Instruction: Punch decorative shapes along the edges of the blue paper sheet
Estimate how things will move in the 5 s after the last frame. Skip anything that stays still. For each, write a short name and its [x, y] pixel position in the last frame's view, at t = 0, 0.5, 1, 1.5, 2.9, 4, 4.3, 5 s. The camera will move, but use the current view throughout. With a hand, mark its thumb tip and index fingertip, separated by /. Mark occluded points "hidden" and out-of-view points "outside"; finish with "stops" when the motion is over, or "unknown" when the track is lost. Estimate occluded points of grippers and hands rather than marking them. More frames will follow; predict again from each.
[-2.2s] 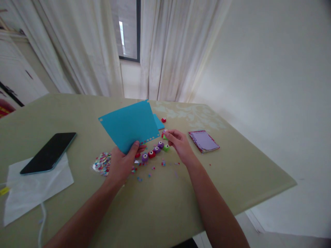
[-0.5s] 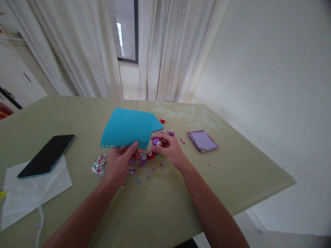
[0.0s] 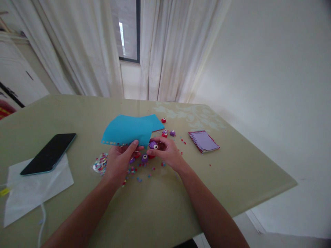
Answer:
blue paper sheet: [128, 130] [130, 134] [127, 131] [131, 131] hidden [134, 131] [135, 137] [135, 137]
purple craft punch: [153, 145] [153, 145] [150, 146] [148, 150] [148, 149] [150, 145] stops
left hand: [141, 141]/[138, 140] [142, 141]/[141, 148] [139, 139]/[137, 140] [140, 141]/[138, 143] unknown
right hand: [145, 153]/[148, 144] [145, 152]/[148, 144] [146, 151]/[147, 146] [142, 157]/[144, 149] [141, 157]/[146, 150] [147, 146]/[147, 145] [149, 144]/[149, 146] [147, 144]/[151, 148]

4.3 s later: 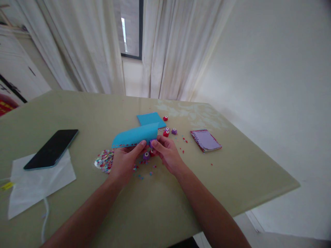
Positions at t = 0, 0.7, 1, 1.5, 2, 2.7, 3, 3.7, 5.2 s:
blue paper sheet: [137, 135] [137, 135] [134, 135] [141, 137] [145, 132] [130, 118] stops
purple craft punch: [152, 143] [153, 144] [154, 144] [171, 140] [169, 143] stops
red craft punch: [166, 134] [166, 134] [166, 134] [166, 134] [166, 134] [174, 134] [163, 136] [154, 141] [154, 142]
left hand: [147, 141]/[145, 141] [149, 142]/[147, 142] [146, 140]/[144, 141] [149, 146]/[146, 148] [146, 147]/[146, 149] [137, 136]/[135, 142] [141, 137]/[139, 141] stops
right hand: [151, 142]/[151, 144] [150, 142]/[153, 146] [149, 145]/[151, 143] [166, 136]/[167, 137] [170, 134]/[166, 131] [174, 133]/[170, 130] [163, 134]/[160, 134] [152, 143]/[150, 138] [150, 146]/[150, 138]

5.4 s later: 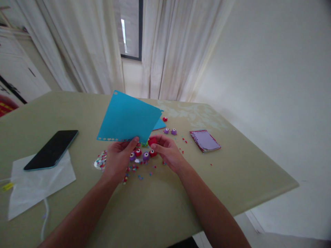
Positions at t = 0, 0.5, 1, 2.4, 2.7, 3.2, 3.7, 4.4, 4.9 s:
blue paper sheet: [129, 119] [130, 119] [136, 121] [135, 130] [136, 133] [131, 130] [129, 129] [138, 124] [132, 120]
red craft punch: [153, 142] [153, 142] [153, 143] [152, 145] [152, 145] [152, 144] [172, 137] [169, 144] [169, 144]
purple craft punch: [167, 131] [167, 131] [167, 131] [167, 131] [167, 131] [167, 131] [167, 131] [167, 131] [176, 134]
left hand: [141, 138]/[139, 143] [142, 138]/[139, 144] [146, 140]/[143, 145] [149, 143]/[148, 148] [149, 143]/[147, 148] [145, 141]/[145, 147] [138, 141]/[136, 150] [136, 137]/[132, 151] [141, 138]/[138, 142]
right hand: [150, 146]/[150, 139] [149, 146]/[150, 140] [151, 144]/[151, 139] [150, 144]/[150, 143] [150, 143]/[150, 144] [150, 143]/[152, 139] [170, 139]/[168, 135] [167, 134]/[165, 130] [173, 134]/[171, 130]

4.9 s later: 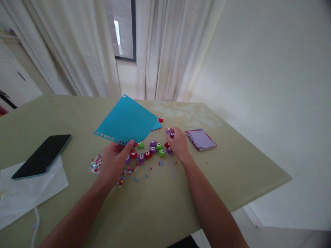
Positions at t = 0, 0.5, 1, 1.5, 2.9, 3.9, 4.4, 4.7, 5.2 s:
blue paper sheet: [127, 122] [128, 123] [130, 124] [131, 123] [131, 129] [132, 128] [133, 128] [133, 128] [125, 127]
purple craft punch: [171, 134] [149, 143] [149, 144] [149, 145] [151, 143] hidden hidden hidden [160, 136]
left hand: [136, 140]/[133, 144] [135, 141]/[131, 145] [138, 142]/[137, 152] [139, 142]/[138, 151] [141, 144]/[138, 149] [143, 145]/[142, 147] [144, 144]/[143, 144] [144, 144]/[143, 147] [140, 143]/[137, 149]
right hand: [169, 135]/[168, 131] [150, 140]/[148, 140] [146, 146]/[147, 142] [143, 148]/[146, 145] [149, 141]/[149, 141] [146, 143]/[147, 146] [144, 145]/[145, 147] [144, 145]/[144, 147] [157, 134]/[158, 135]

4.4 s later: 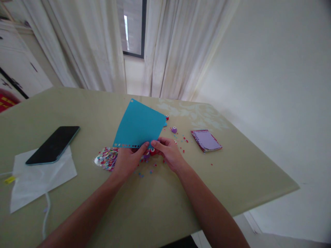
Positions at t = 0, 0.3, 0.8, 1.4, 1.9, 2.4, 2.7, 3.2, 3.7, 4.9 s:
blue paper sheet: [140, 125] [140, 125] [132, 123] [135, 125] [137, 125] [129, 123] [129, 123] [136, 126] [139, 126] [142, 125]
purple craft punch: hidden hidden [166, 134] [169, 140] stops
purple craft punch: [174, 130] [174, 130] [174, 130] [174, 130] [178, 133] [158, 137] [156, 138] [154, 142] [155, 142] [180, 136]
left hand: [150, 141]/[149, 141] [150, 141]/[148, 143] [146, 139]/[143, 145] [146, 140]/[143, 150] [147, 141]/[143, 152] [145, 139]/[141, 147] [145, 139]/[142, 148] [150, 141]/[145, 147] [151, 143]/[148, 147] [148, 145]/[145, 148]
right hand: [150, 141]/[150, 144] [150, 142]/[150, 144] [163, 132]/[163, 133] [168, 135]/[168, 136] [174, 134]/[174, 130] [154, 140]/[152, 133] [151, 144]/[152, 134] [150, 145]/[151, 138] [152, 141]/[152, 144] [176, 138]/[174, 134]

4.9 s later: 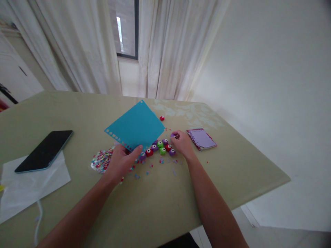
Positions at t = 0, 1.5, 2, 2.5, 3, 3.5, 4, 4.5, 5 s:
blue paper sheet: [137, 127] hidden hidden [105, 115] [143, 129] [157, 139] [132, 124] [132, 126] [137, 128]
purple craft punch: [175, 136] [149, 141] hidden hidden hidden hidden [152, 150] [156, 145] [155, 148]
green craft punch: [160, 144] [138, 141] hidden hidden hidden hidden hidden hidden hidden
green craft punch: [162, 151] [149, 156] hidden hidden hidden hidden [137, 157] hidden hidden
red craft punch: [149, 152] [140, 161] hidden hidden hidden hidden hidden hidden hidden
purple craft punch: [142, 156] [132, 165] hidden hidden hidden hidden hidden hidden hidden
purple craft punch: [154, 147] [142, 153] hidden hidden hidden hidden hidden hidden hidden
right hand: [172, 138]/[170, 134] [141, 140]/[141, 134] [124, 163]/[130, 143] [126, 152]/[127, 142] unknown

